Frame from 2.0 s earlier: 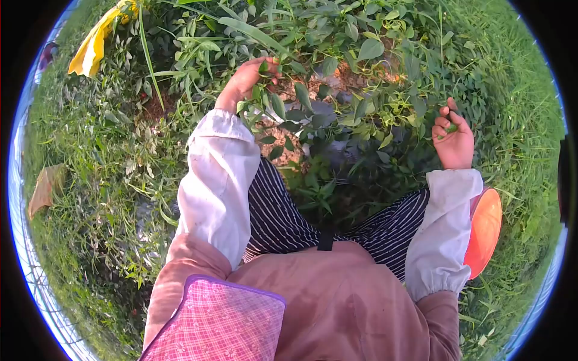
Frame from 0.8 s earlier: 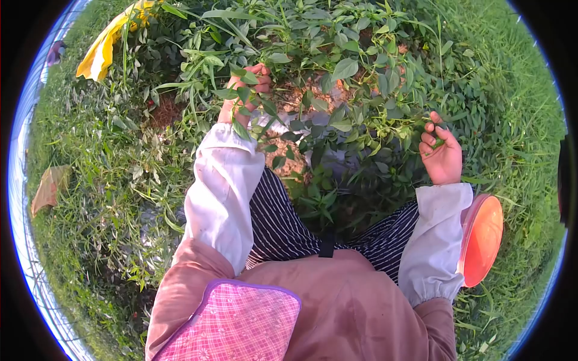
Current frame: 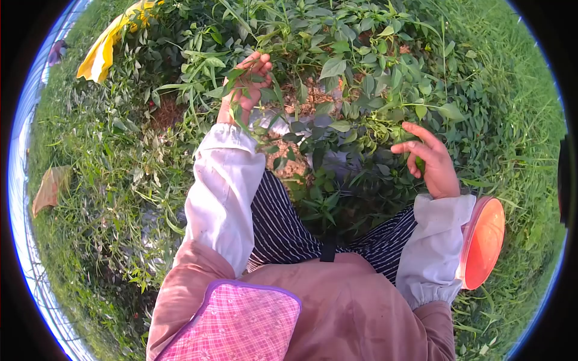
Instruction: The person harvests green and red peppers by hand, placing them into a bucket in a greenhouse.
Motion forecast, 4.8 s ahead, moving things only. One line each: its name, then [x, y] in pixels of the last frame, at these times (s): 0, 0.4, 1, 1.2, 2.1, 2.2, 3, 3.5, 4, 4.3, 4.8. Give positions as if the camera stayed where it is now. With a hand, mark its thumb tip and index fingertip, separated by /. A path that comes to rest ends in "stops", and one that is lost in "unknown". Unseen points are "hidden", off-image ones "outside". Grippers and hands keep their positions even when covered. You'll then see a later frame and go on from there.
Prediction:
handful of green peppers: [420, 163] [355, 143] [371, 102] [366, 98] hidden hidden hidden hidden [349, 91] [294, 78] [515, 149]
leafy pepper plant: [248, 86] [267, 77] [361, 102] [357, 101] hidden hidden hidden hidden hidden hidden hidden
leafy pepper plant: hidden hidden hidden hidden [305, 29] [300, 33] [303, 100] [306, 109] [314, 118] stops
left hand: [248, 60]/[258, 52] [262, 51]/[276, 44] [369, 98]/[349, 73] [360, 106]/[347, 94] [338, 64]/[349, 43] [304, 58]/[313, 36] [279, 81]/[272, 70] [308, 103]/[309, 87] [311, 109]/[308, 104] [318, 113]/[320, 97] [301, 109]/[303, 99]
right hand: [412, 144]/[404, 130] [336, 142]/[333, 132] [373, 95]/[368, 90] [355, 82]/[352, 73] [326, 152]/[325, 148] [336, 167]/[335, 166] [333, 78]/[330, 74] [305, 108]/[317, 104] [340, 80]/[336, 75] [286, 89]/[294, 81] [507, 133]/[512, 130]

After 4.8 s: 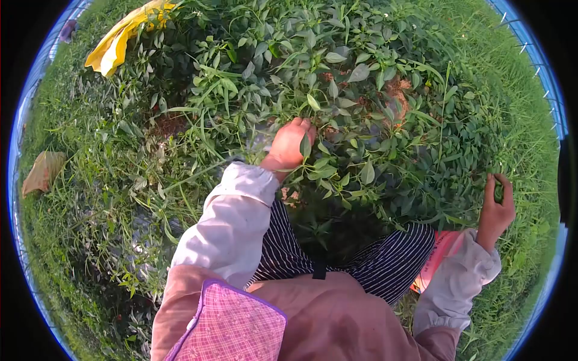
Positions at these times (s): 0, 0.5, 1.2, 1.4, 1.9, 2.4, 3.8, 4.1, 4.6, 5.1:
handful of green peppers: hidden hidden hidden hidden hidden [278, 68] hidden hidden hidden [362, 135]
leafy pepper plant: [318, 153] [320, 152] [322, 176] [320, 186] [304, 181] [303, 188] [277, 179] hidden hidden hidden
leafy pepper plant: hidden hidden hidden hidden hidden hidden [274, 69] [278, 60] [332, 84] [304, 169]
left hand: [307, 140]/[310, 130] [301, 141]/[308, 127] [327, 162]/[341, 141] [319, 170]/[324, 160] [321, 181]/[326, 174] [331, 176]/[332, 174] [261, 169]/[261, 167] [264, 64]/[267, 70] [312, 115]/[315, 107] [280, 150]/[301, 129]
right hand: [492, 178]/[497, 175] [418, 124]/[412, 121] [336, 169]/[341, 157] [340, 184]/[343, 159] [321, 189]/[302, 163] [261, 47]/[270, 52] [280, 143]/[277, 133] [288, 154]/[286, 151] [290, 152]/[288, 142] [347, 132]/[349, 118]

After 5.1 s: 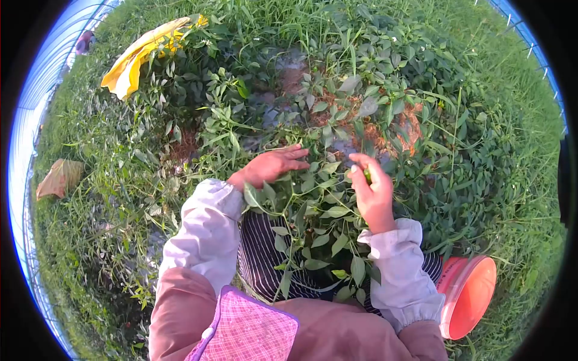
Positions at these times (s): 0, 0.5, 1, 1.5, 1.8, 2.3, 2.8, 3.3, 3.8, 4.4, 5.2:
handful of green peppers: [367, 175] [334, 171] [310, 168] hidden hidden hidden [353, 163] [351, 223] [353, 186] [310, 192] [302, 189]
leafy pepper plant: [312, 203] [306, 215] [327, 235] hidden hidden hidden hidden hidden hidden hidden hidden
leafy pepper branch: hidden hidden hidden hidden [270, 126] [292, 151] [319, 179] [317, 193] [323, 188] hidden hidden
leafy pepper branch: hidden hidden hidden hidden hidden hidden hidden hidden hidden [192, 158] [178, 144]
left hand: [288, 185]/[309, 164] [303, 187]/[322, 175] [323, 204]/[328, 191] [250, 128]/[253, 127] [257, 120]/[266, 117] [283, 153]/[288, 147] [297, 177]/[309, 172] [301, 184]/[315, 180] [307, 187]/[317, 182] [253, 140]/[253, 130] [195, 150]/[194, 145]
right hand: [351, 172]/[354, 157] [326, 217]/[324, 204] [307, 169]/[307, 149] [316, 183]/[317, 179] [318, 187]/[318, 181] [309, 180]/[310, 174] [342, 160]/[342, 148] [334, 207]/[331, 214] [350, 183]/[348, 166] [309, 193]/[308, 185] [308, 194]/[303, 185]

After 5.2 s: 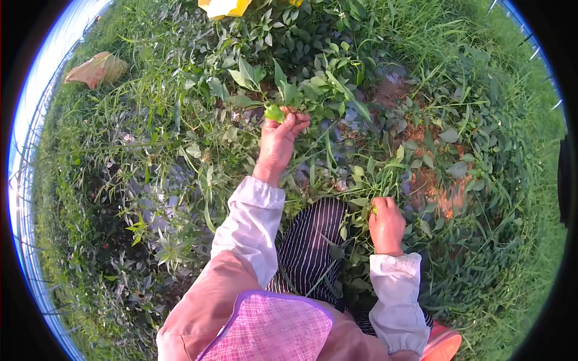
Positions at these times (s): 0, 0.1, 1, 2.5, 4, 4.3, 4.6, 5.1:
handful of green peppers: [372, 209] [375, 209] [401, 264] [351, 278] hidden hidden hidden hidden
leafy pepper branch: [275, 99] [308, 109] [387, 222] [336, 262] hidden hidden hidden hidden
left hand: [292, 116]/[292, 111] [307, 131]/[306, 123] [380, 216]/[382, 211] [352, 259]/[339, 255] [380, 142]/[384, 137] [373, 150]/[374, 147] [372, 135]/[376, 132] [368, 134]/[363, 133]
right hand: [374, 216]/[376, 206] [376, 212]/[378, 202] [374, 266]/[389, 240] [351, 284]/[360, 271] [364, 248]/[366, 245] [364, 250]/[369, 245] stops

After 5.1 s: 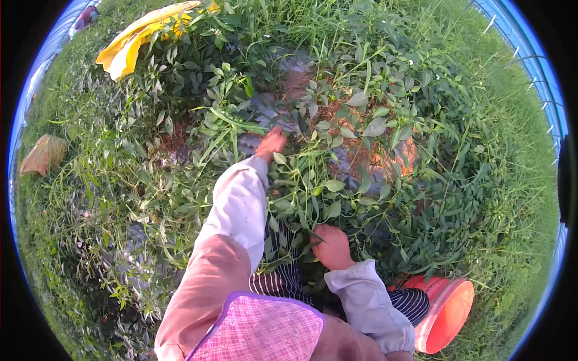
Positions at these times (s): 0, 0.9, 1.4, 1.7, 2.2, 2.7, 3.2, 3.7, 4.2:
handful of green peppers: hidden [402, 230] [469, 308] hidden hidden hidden hidden hidden hidden
leafy pepper plant: hidden [401, 135] [361, 107] [364, 111] [350, 160] [339, 161] [312, 167] [308, 174] [327, 186]
left hand: [282, 132]/[279, 133] [404, 209]/[403, 201] [372, 135]/[363, 129] [368, 147]/[364, 128] [352, 182]/[350, 165] [350, 165]/[345, 151] [321, 172]/[321, 166] [309, 185]/[311, 182] [326, 172]/[320, 169]
right hand: [315, 243]/[318, 234] [391, 229]/[401, 218] [468, 305]/[473, 304] [462, 305]/[464, 302] [417, 228]/[416, 222] [410, 221]/[408, 217] [382, 151]/[400, 132] [337, 167]/[333, 151] [354, 176]/[355, 176]

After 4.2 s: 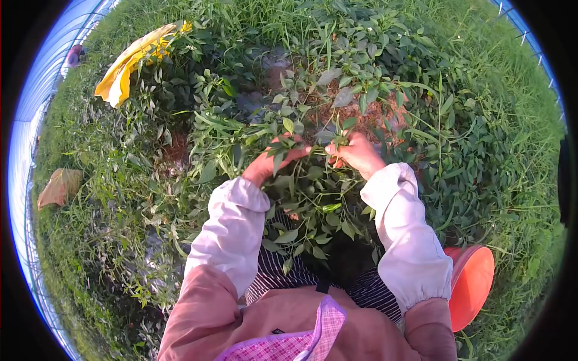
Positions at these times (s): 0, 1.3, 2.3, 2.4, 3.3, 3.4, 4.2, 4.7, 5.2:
leafy pepper plant: [307, 162] [343, 207] hidden hidden hidden hidden hidden hidden hidden
leafy pepper branch: hidden hidden hidden [380, 191] [404, 180] [414, 205] [415, 207] [389, 153] [390, 153]
left hand: [305, 149]/[301, 148] [329, 212]/[345, 197] [359, 204]/[361, 203] [359, 200]/[364, 200] [403, 204]/[419, 180] [406, 214]/[417, 199] [401, 205]/[405, 200] [393, 164]/[393, 167] [396, 170]/[394, 174]
right hand: [327, 147]/[330, 147] [437, 202]/[438, 191] [443, 225]/[443, 218] [422, 217]/[421, 211] [419, 220]/[411, 218] [421, 214]/[415, 214] [424, 225]/[417, 223] [423, 203]/[421, 199] [422, 200]/[415, 198]

